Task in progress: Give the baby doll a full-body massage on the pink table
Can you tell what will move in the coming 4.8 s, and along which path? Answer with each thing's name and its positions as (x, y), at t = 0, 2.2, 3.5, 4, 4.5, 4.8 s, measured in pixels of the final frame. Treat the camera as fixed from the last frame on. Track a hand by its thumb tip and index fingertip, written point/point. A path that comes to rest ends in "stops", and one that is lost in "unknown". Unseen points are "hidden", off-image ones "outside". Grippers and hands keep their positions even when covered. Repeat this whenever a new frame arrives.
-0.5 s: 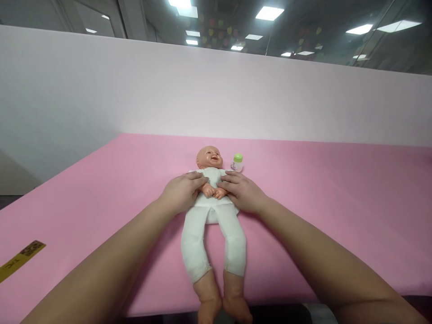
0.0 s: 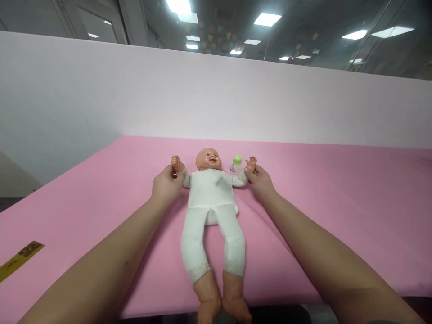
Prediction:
right hand: (245, 170)/(246, 164) (250, 172)/(252, 165) (231, 191)/(221, 188) (250, 173)/(251, 171) (248, 170)/(253, 160) (228, 189)/(223, 183)

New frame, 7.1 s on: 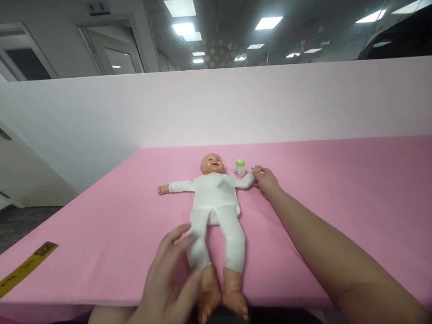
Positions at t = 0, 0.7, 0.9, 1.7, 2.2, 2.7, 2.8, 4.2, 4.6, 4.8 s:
left hand: (196, 264)/(196, 234) (158, 288)/(163, 258) (135, 273)/(154, 252) (192, 211)/(184, 193) (190, 217)/(182, 200) (172, 277)/(166, 252) (174, 275)/(168, 250) (190, 221)/(180, 205) (179, 275)/(170, 248) (180, 278)/(172, 250)
right hand: (253, 171)/(256, 168) (253, 172)/(257, 169) (253, 172)/(258, 169) (226, 189)/(218, 184) (231, 183)/(230, 175) (255, 177)/(258, 173) (254, 177)/(255, 173) (236, 179)/(234, 168) (253, 177)/(256, 175) (252, 177)/(257, 174)

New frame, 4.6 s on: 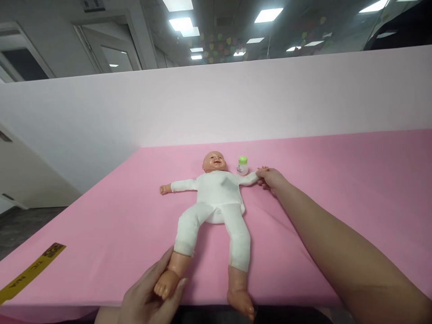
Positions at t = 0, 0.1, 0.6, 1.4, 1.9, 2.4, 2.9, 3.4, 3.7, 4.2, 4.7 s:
left hand: (184, 275)/(174, 248) (185, 278)/(176, 250) (186, 255)/(175, 232) (207, 209)/(196, 194) (188, 252)/(180, 228) (182, 255)/(173, 234) (192, 227)/(184, 207) (201, 219)/(194, 201) (188, 236)/(180, 217) (183, 259)/(174, 237) (193, 236)/(185, 217)
right hand: (255, 175)/(258, 172) (255, 174)/(259, 171) (248, 169)/(254, 156) (228, 188)/(219, 179) (252, 169)/(257, 162) (252, 170)/(261, 160) (231, 185)/(220, 176) (228, 190)/(222, 177) (240, 172)/(239, 170) (251, 170)/(249, 170) (231, 183)/(224, 169)

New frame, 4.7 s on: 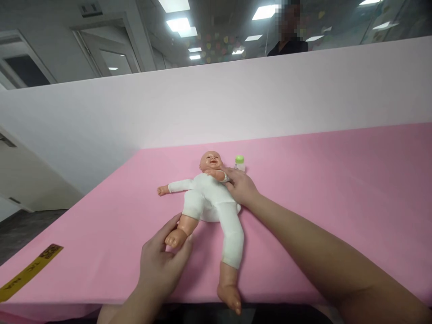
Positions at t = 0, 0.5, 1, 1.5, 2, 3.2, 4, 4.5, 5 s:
left hand: (189, 235)/(181, 216) (196, 210)/(187, 197) (179, 260)/(170, 237) (175, 262)/(165, 236) (194, 213)/(183, 196) (173, 283)/(169, 254) (195, 208)/(189, 193) (188, 250)/(183, 222) (189, 287)/(187, 259)
right hand: (228, 182)/(221, 168) (231, 183)/(221, 174) (246, 173)/(249, 166) unknown

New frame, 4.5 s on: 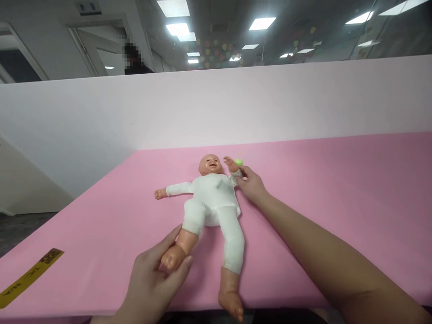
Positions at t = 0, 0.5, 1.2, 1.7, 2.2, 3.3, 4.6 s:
left hand: (188, 255)/(183, 226) (189, 294)/(187, 264) (176, 200)/(177, 201) unknown
right hand: (237, 178)/(235, 168) (255, 175)/(266, 167) (258, 177)/(261, 170) (251, 174)/(257, 161) (233, 313)/(222, 256) (252, 267)/(245, 235) (233, 218)/(223, 204)

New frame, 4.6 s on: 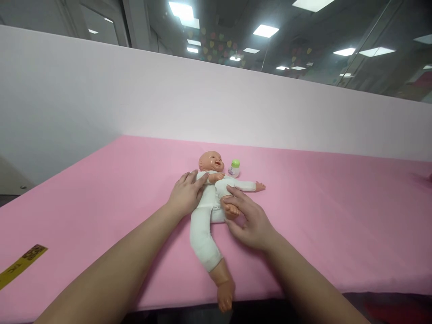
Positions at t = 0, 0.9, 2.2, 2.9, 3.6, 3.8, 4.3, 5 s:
left hand: (202, 188)/(207, 173) (177, 173)/(172, 170) (189, 180)/(191, 169) (175, 176)/(171, 171) (194, 184)/(204, 175) (193, 185)/(203, 174) (178, 177)/(174, 173) (186, 178)/(184, 168)
right hand: (231, 217)/(223, 203) (244, 298)/(233, 286) (244, 256)/(234, 241) (244, 293)/(230, 277) (228, 228)/(223, 216) (229, 229)/(224, 215) (256, 297)/(247, 277) (250, 279)/(243, 250)

